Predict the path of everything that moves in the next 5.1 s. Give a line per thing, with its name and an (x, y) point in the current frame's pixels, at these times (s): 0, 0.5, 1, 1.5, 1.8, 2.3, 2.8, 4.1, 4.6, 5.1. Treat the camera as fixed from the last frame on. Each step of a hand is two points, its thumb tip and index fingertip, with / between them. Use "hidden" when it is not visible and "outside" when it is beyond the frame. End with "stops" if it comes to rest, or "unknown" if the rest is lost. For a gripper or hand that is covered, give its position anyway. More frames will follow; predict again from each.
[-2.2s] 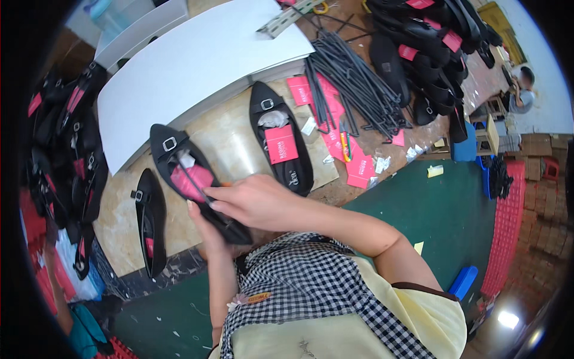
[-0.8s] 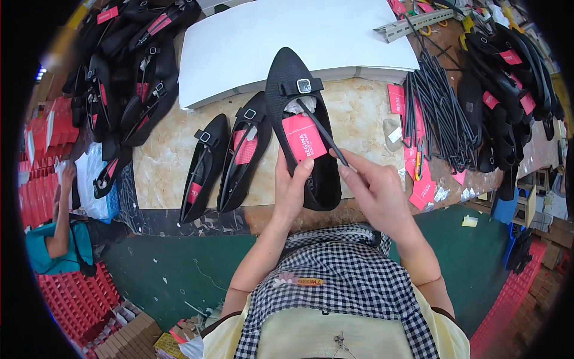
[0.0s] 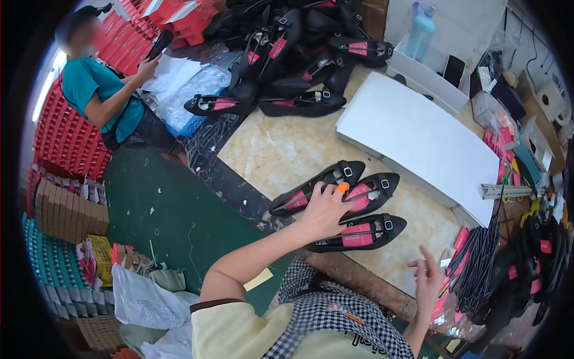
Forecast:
black buckled flat shoe: hidden hidden hidden (550, 276) (427, 212) (344, 198) (374, 207) stops
black buckled flat shoe: hidden hidden hidden hidden (444, 220) (397, 222) stops
black buckled flat shoe: hidden hidden hidden hidden hidden (476, 260) (421, 246) (415, 241) (420, 267) (428, 262)
white tissue paper: hidden hidden hidden hidden hidden hidden (431, 147) (421, 232) (429, 237) (437, 243)
white tissue paper: hidden hidden hidden hidden hidden hidden hidden hidden (454, 169) (446, 247)
left hand: (343, 224)/(350, 209) (255, 50)/(257, 41) unknown
right hand: (420, 262)/(423, 246) (432, 280)/(437, 271) unknown

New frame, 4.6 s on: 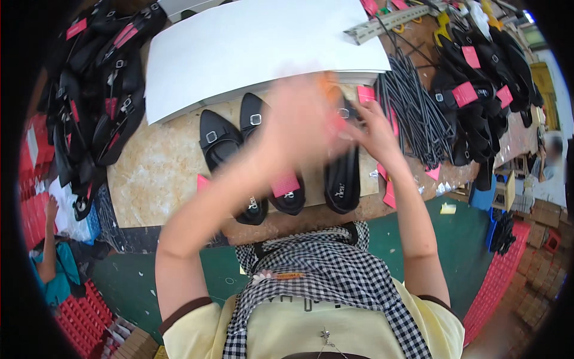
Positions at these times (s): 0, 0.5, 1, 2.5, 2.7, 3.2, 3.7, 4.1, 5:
black buckled flat shoe: (226, 157) (226, 157) (226, 157) (226, 157) (226, 157) (233, 172) (229, 170) (223, 168) (209, 173)
black buckled flat shoe: (342, 162) (341, 155) (339, 147) stops
white tissue paper: (316, 134) (329, 133) (343, 132) stops
white tissue paper: (269, 49) (306, 165) (258, 155) hidden hidden (262, 135) stops
white tissue paper: hidden hidden (230, 58) (279, 190) (217, 195) (199, 145) (215, 157) (214, 149) (202, 149)
left hand: (333, 124)/(324, 90) (346, 213)/(344, 198) (226, 147)/(231, 124) (294, 200)/(284, 185) (219, 163)/(201, 142) (288, 213)/(275, 201) (250, 211)/(241, 201) (218, 184)/(215, 177) (177, 202)/(220, 176)
right hand: (342, 126)/(348, 102) (370, 147)/(352, 132) (275, 168)/(267, 132) (312, 160)/(295, 153) (262, 202)/(241, 144) (226, 159)/(218, 152) (217, 145)/(208, 122) (370, 95)/(382, 92) (397, 112)/(389, 109)

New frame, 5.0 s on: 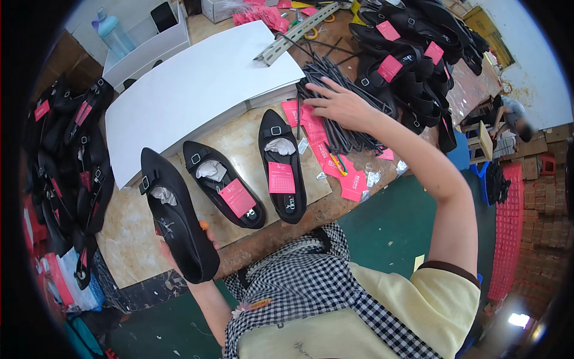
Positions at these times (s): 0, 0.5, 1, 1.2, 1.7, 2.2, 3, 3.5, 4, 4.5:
black buckled flat shoe: (178, 215) (177, 196) (178, 188) (178, 188) (185, 197) (168, 229) (148, 223) stops
black buckled flat shoe: (224, 184) (224, 184) (224, 184) (224, 184) (224, 184) (224, 184) (196, 186) (197, 192) (179, 213) (179, 213)
black buckled flat shoe: (282, 166) (282, 166) (282, 166) (282, 166) (282, 166) (282, 166) (282, 166) (282, 166) (277, 167) (206, 180)
thin black plastic rod: hidden (322, 120) (205, 188) (203, 185) (195, 181) (171, 201) (141, 228) stops
thin black plastic rod: hidden hidden hidden hidden hidden (320, 115) (211, 194) (196, 191) (173, 220) (173, 220)
thin black plastic rod: hidden hidden hidden hidden hidden hidden hidden hidden (323, 117) (237, 182)
white tissue paper: (280, 146) (280, 146) (280, 146) (280, 146) (280, 146) (280, 146) (280, 146) (280, 146) (275, 147) (201, 159)
white tissue paper: (211, 171) (211, 171) (211, 171) (211, 171) (211, 171) (211, 171) (183, 172) (182, 177) (180, 195) (180, 195)
white tissue paper: (163, 195) (163, 174) (158, 174) (160, 178) (160, 184) hidden hidden hidden hidden hidden
left hand: (156, 245)/(186, 216) (150, 226)/(194, 195) (167, 221)/(179, 193) (174, 223)/(173, 194) (183, 235)/(185, 199) (154, 245)/(144, 240) (183, 209)/(210, 192) (194, 226)/(219, 196) (265, 183)/(254, 167) (205, 197)/(226, 184)
right hand: (327, 113)/(320, 113) (321, 123)/(331, 128) (248, 220)/(234, 203) (232, 218)/(219, 198) (209, 211)/(202, 193) (320, 130)/(319, 120) (247, 215)/(235, 200) (222, 216)/(213, 196) (330, 122)/(335, 122) (270, 206)/(257, 184)

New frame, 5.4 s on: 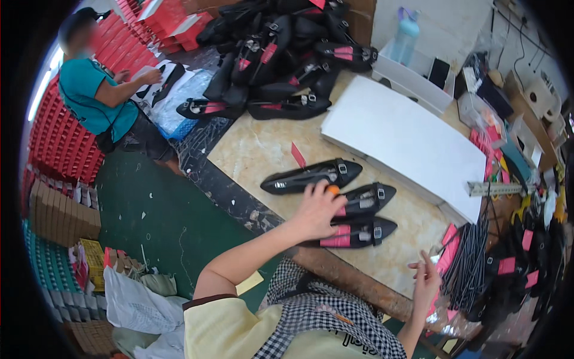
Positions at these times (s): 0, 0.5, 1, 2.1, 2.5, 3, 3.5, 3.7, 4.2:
black buckled flat shoe: (309, 177) (241, 46) hidden hidden hidden hidden hidden hidden hidden
black buckled flat shoe: (357, 202) (264, 53) hidden hidden hidden hidden hidden hidden hidden
black buckled flat shoe: (350, 232) (288, 55) hidden hidden hidden hidden hidden hidden hidden
black buckled flat shoe: hidden hidden (502, 270) (359, 219) stops
black buckled flat shoe: hidden hidden hidden (523, 254) (426, 243) (420, 228) stops
black buckled flat shoe: hidden hidden hidden (530, 244) (442, 226) (428, 245) (441, 238) (441, 238) (415, 238)
white tissue paper: hidden hidden hidden hidden hidden (419, 154) (407, 290) (416, 257) (414, 235)
left hand: (335, 226)/(344, 201) (253, 45)/(247, 41) (283, 47)/(285, 37) (342, 223)/(339, 213) (338, 228)/(332, 204) (415, 145)/(421, 130) (411, 280)/(420, 274) (422, 243)/(425, 216) (398, 297)/(402, 271)
right hand: (421, 264)/(423, 250) (425, 279)/(428, 272) (491, 290)/(496, 281) (500, 263)/(505, 262) (409, 247)/(415, 244) (399, 277)/(407, 262) (404, 274)/(397, 264) (396, 273)/(432, 239) (416, 235)/(417, 227)

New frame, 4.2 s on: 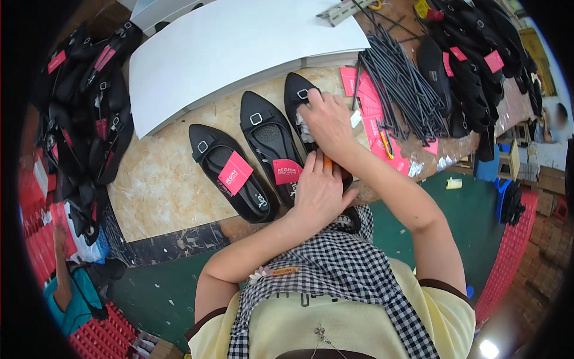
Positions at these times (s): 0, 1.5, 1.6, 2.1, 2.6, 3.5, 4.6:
black buckled flat shoe: (232, 173) (232, 173) (232, 173) (232, 173) (232, 173) (226, 165) (208, 181)
white tissue paper: (247, 54) (286, 111) (279, 161) (266, 138) stops
white tissue paper: hidden hidden hidden (236, 54) (231, 52) (239, 171) (194, 154)
left hand: (353, 191)/(334, 163) (287, 172)/(278, 148) (315, 200)/(299, 175) (327, 203)/(306, 179) (272, 67)/(263, 61) (294, 211)/(269, 188) (186, 195)/(213, 176)
right hand: (312, 117)/(306, 109) (289, 146)/(278, 117) (293, 155)/(279, 138) (277, 133)/(274, 104) (322, 144)/(322, 114) (238, 170)/(227, 160) (379, 104)/(386, 97)

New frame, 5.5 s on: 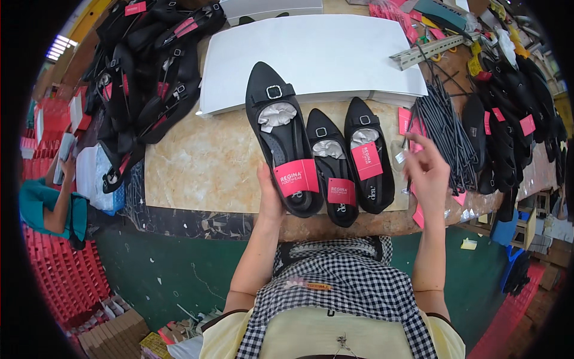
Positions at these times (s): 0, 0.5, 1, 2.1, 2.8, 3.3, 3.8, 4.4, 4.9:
black buckled flat shoe: (283, 140) (279, 142) (272, 164) (226, 170) (226, 170) (226, 170) (226, 170) (216, 174) hidden
black buckled flat shoe: (332, 167) (332, 167) (332, 167) (295, 149) (264, 166) (264, 166) (264, 166) (259, 154) hidden
black buckled flat shoe: (369, 155) (369, 155) (369, 155) (369, 155) (369, 155) (326, 147) (317, 151) (280, 192) hidden
thin black plastic rod: (410, 130) (296, 139) (279, 162) (220, 175) (220, 175) (220, 175) (220, 175) hidden hidden
thin black plastic rod: hidden hidden hidden (312, 151) hidden hidden (256, 171) hidden hidden
thin black plastic rod: hidden hidden hidden hidden (432, 143) (368, 141) (329, 138) (282, 192) hidden
white tissue paper: (364, 137) (364, 137) (364, 137) (364, 137) (364, 137) (324, 127) (308, 128) hidden hidden
white tissue paper: (328, 150) (328, 150) (328, 150) (289, 125) hidden hidden hidden hidden hidden
white tissue paper: (276, 116) (271, 117) (258, 134) hidden hidden hidden hidden hidden hidden
left hand: (246, 162)/(294, 153) (251, 166)/(288, 154) (251, 180)/(283, 173) (274, 163)/(304, 160) (306, 167)/(296, 140) (303, 156)/(326, 154) (306, 170)/(322, 154) (269, 190)/(263, 172) (108, 107)/(106, 105)
right hand: (402, 158)/(403, 141) (315, 171)/(307, 152) (322, 182)/(317, 166) (330, 180)/(324, 163) (432, 149)/(439, 151) (380, 183)/(380, 165) (337, 160)/(338, 143) (352, 174)/(344, 164) (390, 192)/(389, 183)

